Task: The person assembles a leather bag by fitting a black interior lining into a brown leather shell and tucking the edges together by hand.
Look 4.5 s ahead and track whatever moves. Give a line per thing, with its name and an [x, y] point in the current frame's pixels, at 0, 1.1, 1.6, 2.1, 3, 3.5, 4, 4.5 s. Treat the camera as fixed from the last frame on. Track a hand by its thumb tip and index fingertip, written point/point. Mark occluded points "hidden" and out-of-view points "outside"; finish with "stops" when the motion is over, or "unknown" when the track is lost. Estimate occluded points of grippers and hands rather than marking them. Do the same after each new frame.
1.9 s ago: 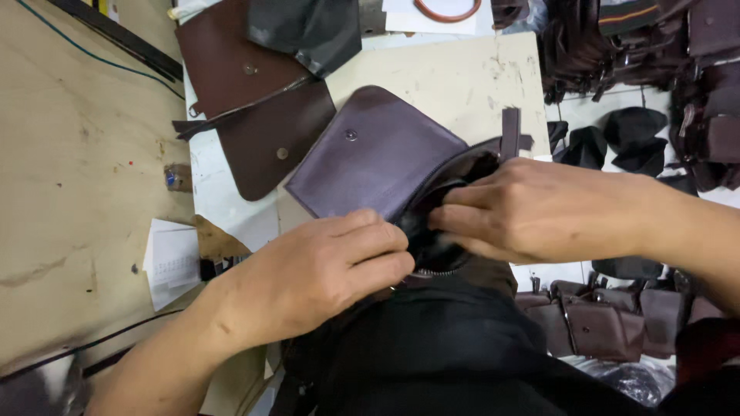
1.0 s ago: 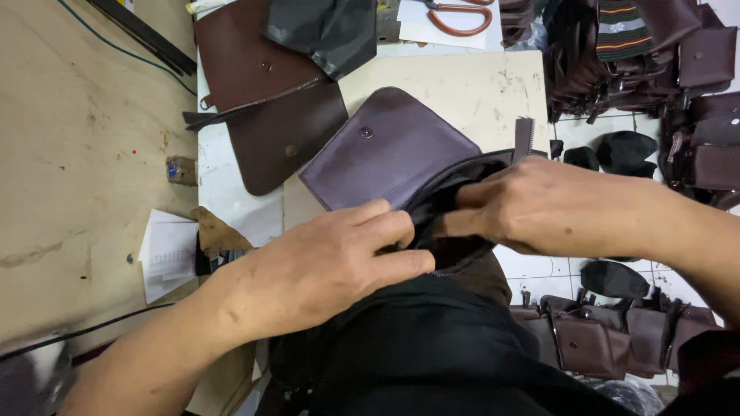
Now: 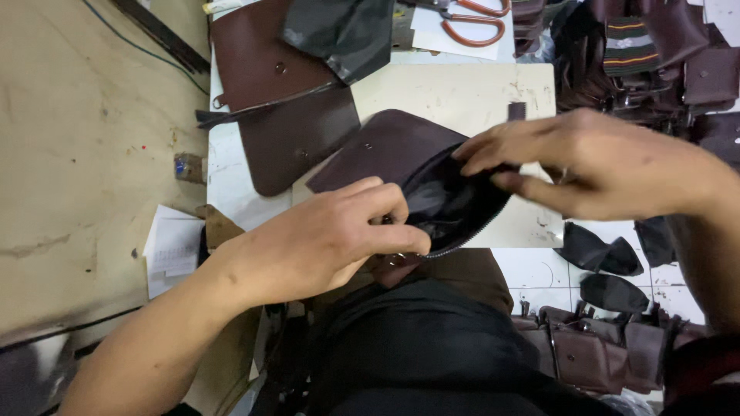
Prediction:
brown leather zip bag with black lining: [422, 191] [432, 195] [438, 198] [444, 197] [455, 196] [452, 199] [471, 201] [473, 213]
left hand: [359, 241]/[415, 255] [432, 230]/[432, 213] [435, 228]/[435, 224] [444, 232]/[442, 226] [448, 240]/[446, 235] [457, 243]/[452, 240] [465, 250]/[465, 226] [470, 250]/[456, 207]
right hand: [501, 189]/[464, 173] [470, 219]/[436, 218] [474, 226]/[443, 224] [480, 222]/[454, 229] [500, 226]/[464, 236] [480, 251]/[474, 245] [489, 255]/[480, 239] [504, 260]/[493, 246]

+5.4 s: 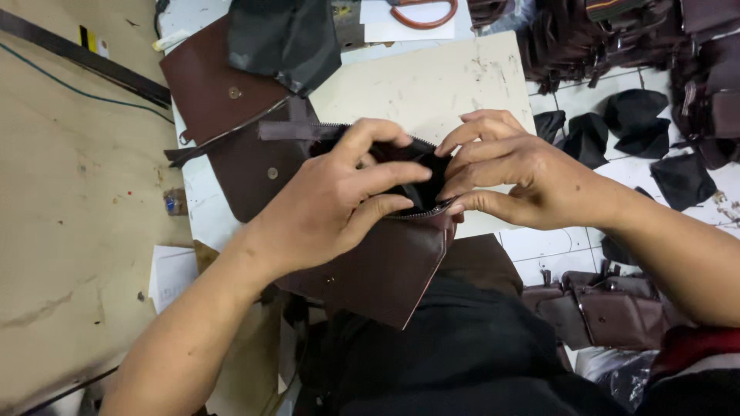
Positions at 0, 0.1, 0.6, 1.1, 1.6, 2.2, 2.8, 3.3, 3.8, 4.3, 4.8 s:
brown leather zip bag with black lining: [382, 220] [382, 217] [385, 210] [383, 210] [389, 208] [389, 203] [396, 206] [398, 203] stops
left hand: [404, 199]/[427, 176] [407, 199]/[411, 199] [404, 176]/[423, 170] [409, 193]/[424, 194] [416, 190]/[445, 178] [435, 232]/[424, 197] [438, 222]/[432, 203] [403, 188]/[424, 205] [435, 206]/[432, 194] [433, 211]/[433, 198] [434, 221]/[417, 214]
right hand: [460, 216]/[443, 209] [460, 212]/[440, 201] [461, 212]/[446, 198] [463, 213]/[451, 203] [461, 213]/[456, 202] [464, 214]/[459, 206] [464, 226]/[456, 215] [467, 220]/[460, 206] [467, 212]/[467, 201] [471, 218]/[467, 201] [475, 225]/[469, 212]

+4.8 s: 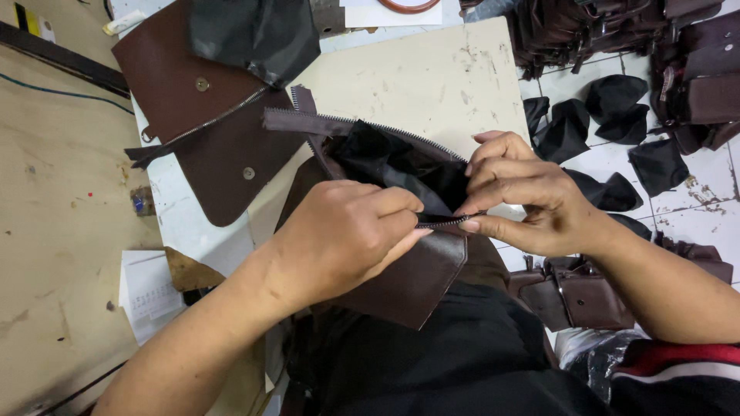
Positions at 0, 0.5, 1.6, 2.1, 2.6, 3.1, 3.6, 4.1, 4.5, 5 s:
brown leather zip bag with black lining: [388, 215] [392, 213] [390, 216] [390, 213] [390, 208] [386, 214] [378, 219] [371, 219] [360, 234] [408, 177]
left hand: [423, 230]/[404, 223] [403, 205]/[402, 230] [436, 209]/[404, 221] [433, 202]/[407, 207] [435, 204]/[411, 208] [418, 211]/[400, 230] [409, 235]/[393, 237] [413, 234]/[397, 235] [325, 170]/[326, 150] [325, 179]/[326, 181]
right hand: [466, 234]/[460, 219] [461, 234]/[461, 216] [457, 218]/[465, 210] [473, 209]/[467, 203] [467, 215]/[467, 200] [467, 227]/[473, 218] [472, 238]/[458, 220] [463, 228]/[464, 216] [462, 246]/[441, 227] [551, 116]/[479, 93]

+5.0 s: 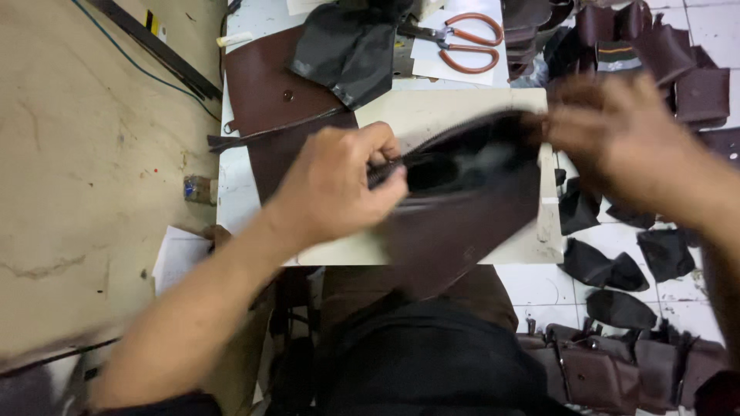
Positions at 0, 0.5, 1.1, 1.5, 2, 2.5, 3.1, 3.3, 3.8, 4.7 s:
brown leather zip bag with black lining: [460, 191] [472, 180] [482, 192] [466, 192] [414, 184] [395, 190] [393, 195] [398, 199] [405, 196] [402, 193]
left hand: [395, 178]/[395, 179] [423, 214]/[438, 169] [437, 201]/[435, 206] [404, 195]/[389, 217] [410, 228]/[406, 230] [407, 250]/[402, 242] [391, 263]/[385, 270] [399, 265]/[388, 281] [405, 259]/[406, 270] [403, 262]/[401, 266]
right hand: [585, 163]/[528, 135] [457, 216]/[459, 208] [446, 216]/[447, 219] [469, 229]/[463, 227] [434, 234]/[427, 222] [432, 233]/[411, 226] [424, 256]/[407, 239] [425, 269]/[409, 249] [438, 273]/[432, 264] [444, 258]/[432, 259]

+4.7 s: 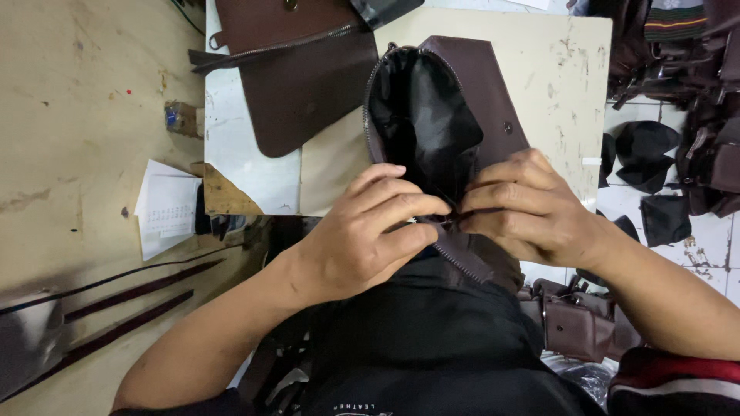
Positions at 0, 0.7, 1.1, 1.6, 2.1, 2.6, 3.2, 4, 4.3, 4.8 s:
brown leather zip bag with black lining: [439, 144] [458, 147] [463, 143] [470, 144] stops
left hand: [434, 229]/[431, 233] [437, 218]/[431, 240] [443, 215]/[432, 241] [449, 226]/[440, 243] [452, 222]/[444, 243] [449, 213]/[443, 241] [451, 215]/[446, 234] [447, 217]/[449, 234] [433, 209]/[446, 232] [454, 221]/[438, 240]
right hand: [483, 228]/[465, 226] [479, 238]/[463, 191] [475, 221]/[461, 201] [472, 226]/[458, 214] [483, 227]/[462, 230] [478, 234]/[467, 231] [480, 234]/[473, 231] [494, 224]/[462, 229] [487, 229]/[466, 224] [486, 213]/[466, 211]

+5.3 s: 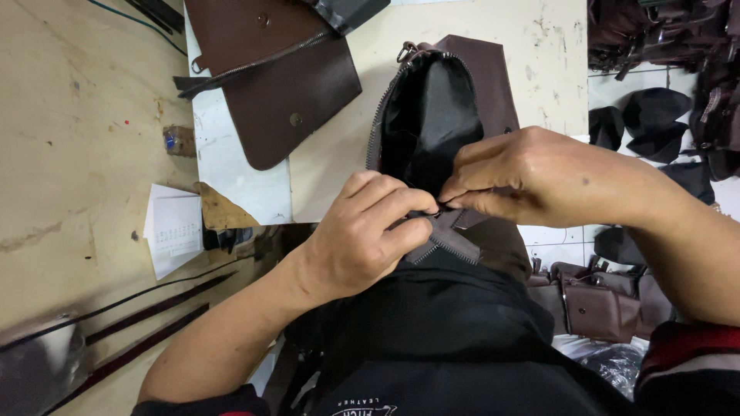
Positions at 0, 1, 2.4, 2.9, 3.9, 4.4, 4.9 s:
left hand: [418, 209]/[417, 229] [411, 206]/[411, 230] [410, 204]/[410, 229] [419, 193]/[417, 224] [434, 223]/[438, 208] [434, 209]/[445, 188] [430, 197]/[416, 201]
right hand: [463, 215]/[438, 202] [458, 220]/[445, 217] [466, 216]/[435, 208] [450, 241]/[444, 207] [481, 231]/[454, 209] [447, 236]/[458, 197] [468, 216]/[470, 195]

